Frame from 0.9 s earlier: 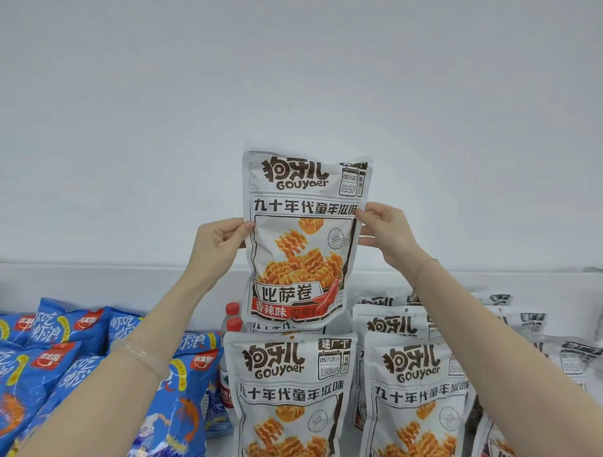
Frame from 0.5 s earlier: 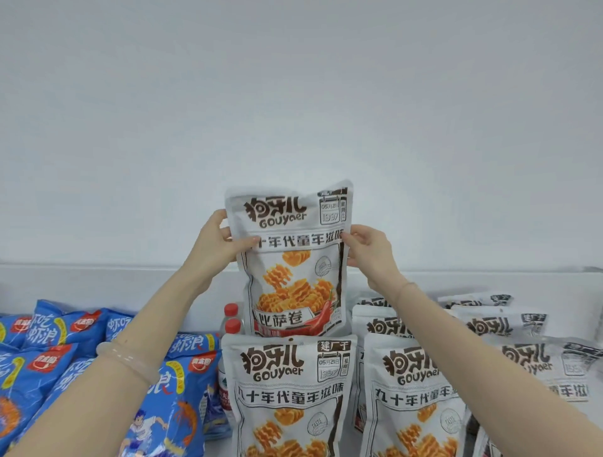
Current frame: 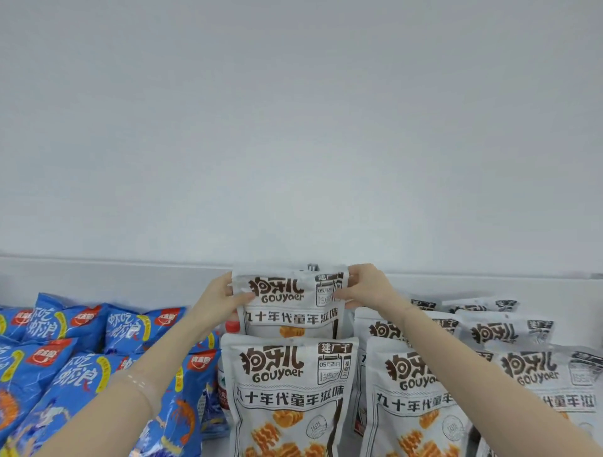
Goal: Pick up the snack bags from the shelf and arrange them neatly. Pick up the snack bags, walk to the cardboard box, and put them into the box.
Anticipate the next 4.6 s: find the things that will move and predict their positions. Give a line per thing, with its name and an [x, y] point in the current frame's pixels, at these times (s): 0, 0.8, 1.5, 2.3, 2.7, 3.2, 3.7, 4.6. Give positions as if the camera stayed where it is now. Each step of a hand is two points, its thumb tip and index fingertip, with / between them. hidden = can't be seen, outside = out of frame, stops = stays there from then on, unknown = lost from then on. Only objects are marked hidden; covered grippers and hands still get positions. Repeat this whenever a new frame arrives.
white Gouyaer snack bag: [290, 311] [289, 329] [289, 329] [289, 329] hidden hidden hidden hidden
bunch of white Gouyaer snack bags: hidden [297, 303] [299, 276] [321, 224] [311, 242] [367, 286] hidden hidden
left hand: [254, 294]/[256, 280] [268, 306]/[261, 304] [251, 279]/[231, 264] [264, 218]/[255, 230] [257, 244]/[246, 258] [305, 283]/[292, 298] outside unknown
right hand: [336, 296]/[335, 288] [313, 287]/[320, 276] [326, 234]/[325, 240] [383, 150]/[391, 146] [375, 237]/[363, 259] [457, 270]/[433, 301] unknown

